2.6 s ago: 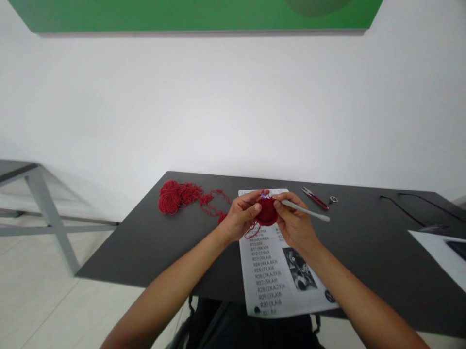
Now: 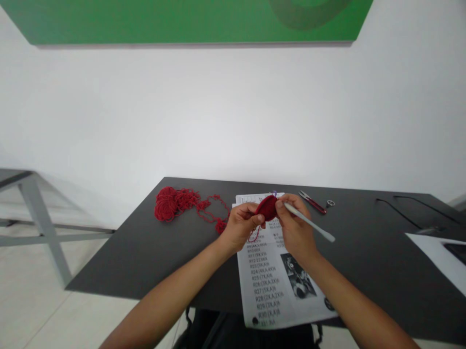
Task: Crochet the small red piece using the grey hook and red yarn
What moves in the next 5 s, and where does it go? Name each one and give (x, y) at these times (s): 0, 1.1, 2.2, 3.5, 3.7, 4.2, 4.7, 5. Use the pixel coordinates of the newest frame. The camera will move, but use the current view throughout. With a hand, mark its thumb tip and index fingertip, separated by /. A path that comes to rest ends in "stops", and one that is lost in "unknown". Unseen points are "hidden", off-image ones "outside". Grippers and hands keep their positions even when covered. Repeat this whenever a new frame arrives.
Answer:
grey crochet hook: (307, 219) (306, 218) (307, 215) (292, 227) (293, 228) (287, 233) stops
left hand: (267, 219)/(260, 217) (267, 215)/(260, 216) (260, 207)/(255, 214) (255, 204)/(260, 208) (255, 205)/(265, 208) (254, 206)/(263, 207) (253, 205)/(263, 209) (253, 207)/(262, 211)
right hand: (277, 202)/(278, 204) (281, 200)/(283, 200) (272, 203)/(272, 204) (268, 210)/(269, 202) (269, 210)/(269, 201) (269, 216)/(266, 213) stops

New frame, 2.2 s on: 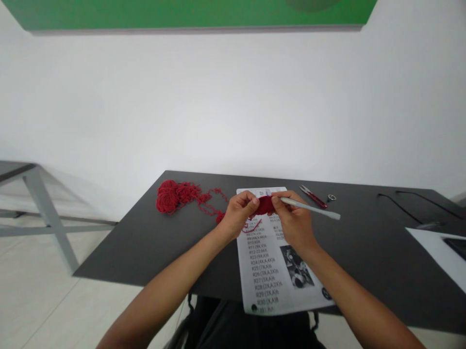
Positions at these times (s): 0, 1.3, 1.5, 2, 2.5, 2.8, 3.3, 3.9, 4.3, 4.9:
grey crochet hook: (307, 207) (291, 220) (293, 220) (287, 225) (285, 226) stops
left hand: (260, 200)/(255, 207) (255, 197)/(261, 201) (255, 197)/(265, 201) (254, 198)/(263, 199) (253, 198)/(263, 202) (253, 199)/(262, 204) (253, 201)/(258, 209) stops
right hand: (272, 196)/(272, 197) (268, 203)/(269, 194) (269, 203)/(269, 194) (269, 209)/(266, 205) (268, 210)/(265, 206) stops

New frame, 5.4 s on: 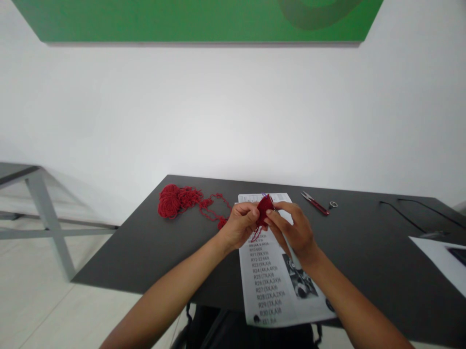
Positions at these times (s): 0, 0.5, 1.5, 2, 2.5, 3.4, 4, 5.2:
small red crochet piece: (264, 209) (263, 210) (264, 208) (264, 208) (264, 207) (266, 215) (274, 212) (288, 207)
grey crochet hook: (285, 237) (285, 237) (283, 238) (284, 240) (284, 240) (301, 223) (303, 213) (312, 205)
left hand: (258, 212)/(261, 218) (258, 212)/(261, 219) (258, 212)/(259, 220) (257, 211)/(259, 220) (256, 210)/(258, 220) (260, 209)/(260, 209) (261, 207)/(257, 222) (243, 188)/(242, 194)
right hand: (269, 219)/(265, 213) (269, 220)/(264, 212) (268, 221)/(261, 213) (267, 223)/(259, 213) (267, 221)/(260, 213) (274, 207)/(276, 205) (280, 203)/(282, 199) (293, 194)/(293, 195)

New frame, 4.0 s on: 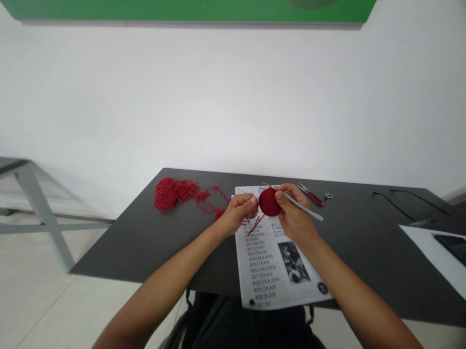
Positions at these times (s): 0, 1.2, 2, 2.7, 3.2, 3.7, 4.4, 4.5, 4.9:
small red crochet piece: (269, 203) (283, 198) (259, 216) (269, 208) (261, 209) stops
grey crochet hook: (297, 204) (307, 196) (285, 209) (300, 206) (294, 215) (292, 217) (288, 219) stops
left hand: (256, 198)/(253, 213) (239, 180)/(238, 186) (208, 170)/(241, 172) (240, 186)/(247, 214) (253, 198)/(257, 183) (256, 198)/(257, 188) (255, 198)/(254, 189) (255, 197)/(255, 189) (260, 199)/(257, 189)
right hand: (275, 194)/(277, 191) (288, 185)/(289, 186) (257, 204)/(261, 204) (276, 196)/(277, 194) (268, 202)/(271, 199) (265, 204)/(269, 203) (262, 206)/(265, 206) stops

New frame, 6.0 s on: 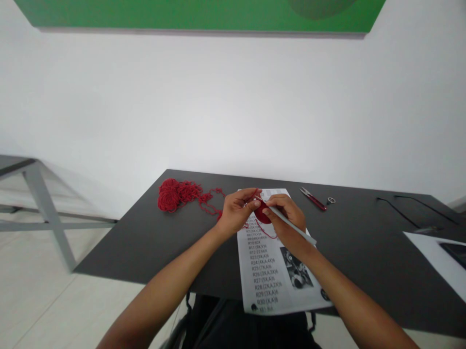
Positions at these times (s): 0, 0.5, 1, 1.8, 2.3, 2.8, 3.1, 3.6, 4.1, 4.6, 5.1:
grey crochet hook: (288, 222) (292, 219) (292, 217) (292, 215) (287, 221) (290, 216) (286, 218) (299, 206) (298, 208) (305, 209) (310, 208)
left hand: (263, 202)/(261, 192) (262, 203)/(261, 191) (262, 204)/(262, 191) (263, 206)/(263, 188) (259, 205)/(264, 192) (260, 204)/(263, 188) (259, 204)/(265, 191) (259, 207)/(266, 191) (260, 201)/(265, 192) (264, 205)/(260, 179) (268, 209)/(265, 183)
right hand: (264, 207)/(267, 207) (265, 206)/(268, 206) (265, 206)/(266, 206) (266, 205)/(266, 206) (265, 208)/(261, 207) (266, 205)/(265, 204) (268, 204)/(265, 202) (271, 198)/(274, 197) (270, 198)/(273, 197) (275, 200)/(274, 199) (276, 201)/(273, 202)

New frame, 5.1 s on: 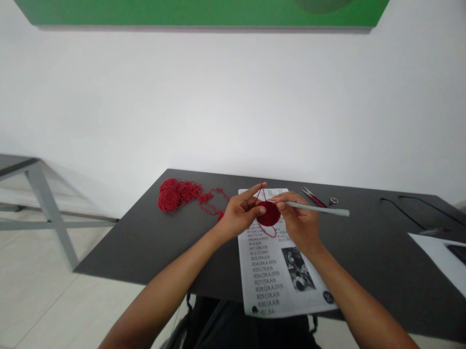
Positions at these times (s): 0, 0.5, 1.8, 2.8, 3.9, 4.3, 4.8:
small red crochet piece: (268, 213) (267, 214) (257, 206) (263, 202) (253, 198) stops
grey crochet hook: (313, 208) (314, 207) (292, 232) (304, 225) (283, 234) (287, 227) (276, 237)
left hand: (269, 210)/(266, 183) (270, 211)/(267, 185) (261, 207)/(268, 188) (261, 203)/(256, 179) (251, 195)/(253, 180) stops
right hand: (277, 202)/(274, 203) (277, 204)/(274, 206) (265, 212)/(261, 210) (272, 206)/(268, 205) (262, 211)/(258, 209) (266, 208)/(261, 202) (261, 213)/(256, 212)

